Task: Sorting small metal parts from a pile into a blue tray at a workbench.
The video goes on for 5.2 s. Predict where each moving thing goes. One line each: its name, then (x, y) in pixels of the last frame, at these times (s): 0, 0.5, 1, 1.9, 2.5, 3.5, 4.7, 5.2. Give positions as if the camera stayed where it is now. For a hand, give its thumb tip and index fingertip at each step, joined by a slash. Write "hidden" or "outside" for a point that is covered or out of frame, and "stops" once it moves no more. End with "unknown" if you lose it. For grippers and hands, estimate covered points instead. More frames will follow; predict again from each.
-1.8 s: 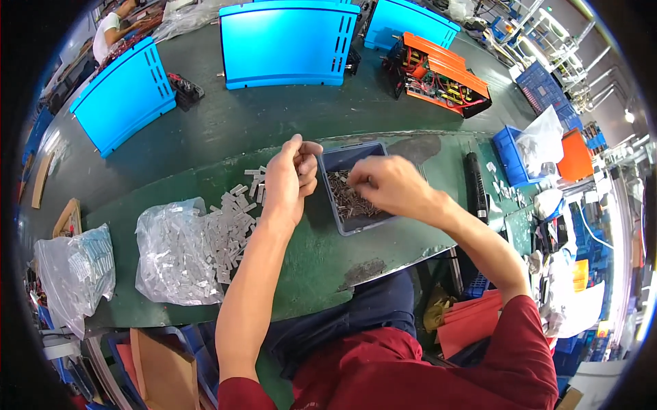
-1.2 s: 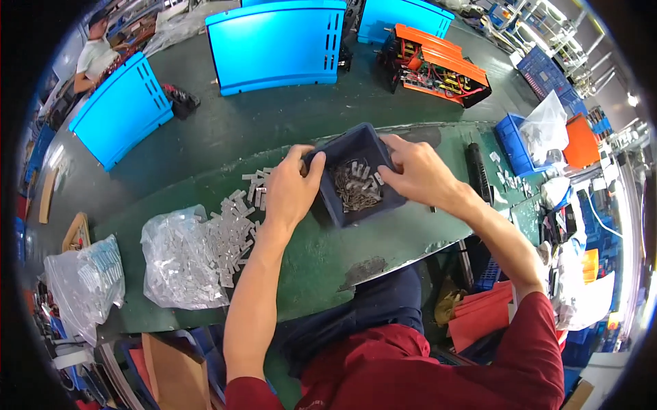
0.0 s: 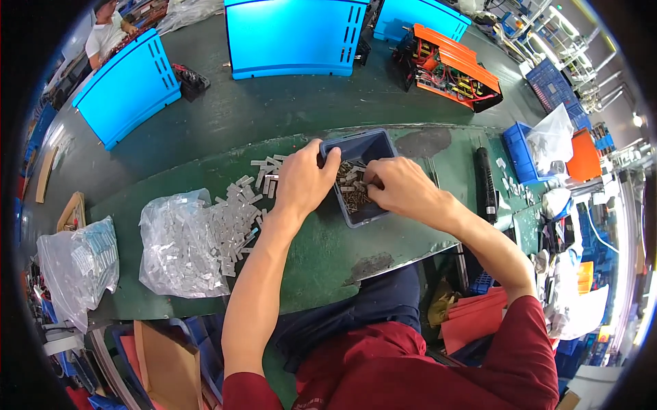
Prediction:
left hand: (334, 150)/(317, 159) (329, 139)/(316, 145) (316, 127)/(336, 162) (317, 128)/(325, 150) (328, 134)/(344, 157) (324, 133)/(336, 151) (317, 133)/(332, 149) (314, 128)/(327, 145)
right hand: (374, 187)/(372, 182) (373, 179)/(373, 170) (362, 159)/(361, 145) (371, 192)/(371, 185) (364, 154)/(364, 139) (377, 178)/(378, 173) (362, 140)/(361, 129) (364, 175)/(365, 169)

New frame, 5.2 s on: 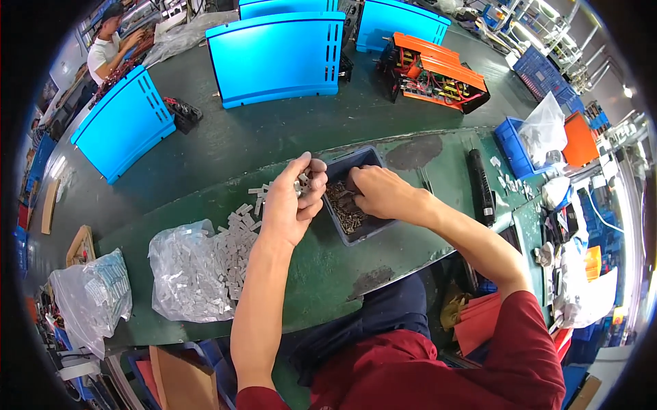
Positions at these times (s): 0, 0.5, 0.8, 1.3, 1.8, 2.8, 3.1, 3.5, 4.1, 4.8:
left hand: (302, 154)/(317, 169) (311, 157)/(326, 173) (305, 158)/(325, 172) (305, 155)/(320, 169) (308, 157)/(325, 169) (306, 156)/(321, 168) (305, 156)/(320, 168) (307, 155)/(322, 167) (292, 159)/(311, 168) (287, 154)/(302, 168)
right hand: (358, 192)/(359, 185) (356, 167)/(355, 155) (350, 170)/(346, 155) (354, 196)/(354, 189) (351, 178)/(346, 166) (358, 203)/(356, 196) (359, 198)/(361, 194) (358, 206)/(358, 192) (320, 183)/(326, 169) (362, 202)/(357, 191)

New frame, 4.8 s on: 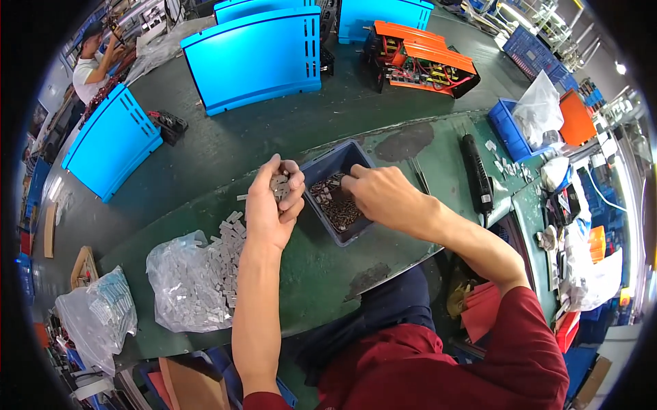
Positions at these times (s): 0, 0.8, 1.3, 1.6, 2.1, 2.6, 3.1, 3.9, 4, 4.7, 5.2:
right hand: (355, 198)/(349, 187) (346, 192)/(342, 182) (340, 215)/(337, 198) (354, 193)/(350, 186) (351, 210)/(345, 200) (352, 212)/(349, 208) (349, 212)/(348, 205) (307, 174)/(300, 155) (317, 162)/(315, 146) (360, 188)/(357, 180) (348, 194)/(352, 185)

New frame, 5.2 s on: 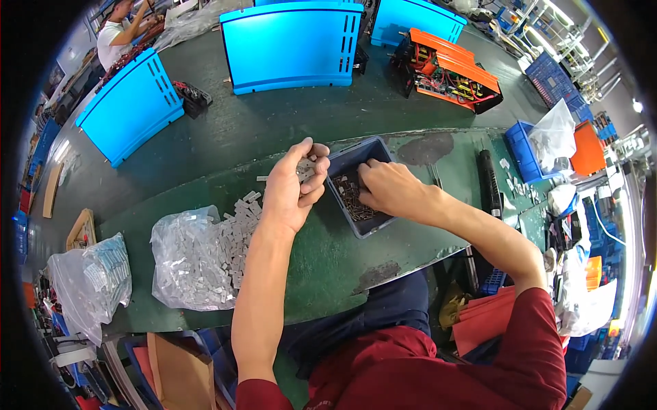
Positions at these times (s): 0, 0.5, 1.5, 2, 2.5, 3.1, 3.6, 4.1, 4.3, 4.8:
bunch of small flat silver metal pieces: (306, 170) (305, 169) (304, 169) (321, 180) (304, 173) (301, 172) stops
left hand: (304, 140)/(321, 153) (303, 140)/(319, 153) (302, 140)/(318, 152) (315, 144)/(336, 163) (302, 140)/(321, 156) (299, 142)/(315, 156) (297, 144)/(313, 157) unknown
right hand: (365, 191)/(370, 183) (370, 199)/(366, 191) (376, 204)/(376, 196) (344, 160)/(347, 148) (356, 186)/(355, 176) (358, 186)/(360, 175) (371, 192)/(369, 182) (365, 199)/(367, 189) (365, 195)/(367, 183) (353, 193)/(354, 184)

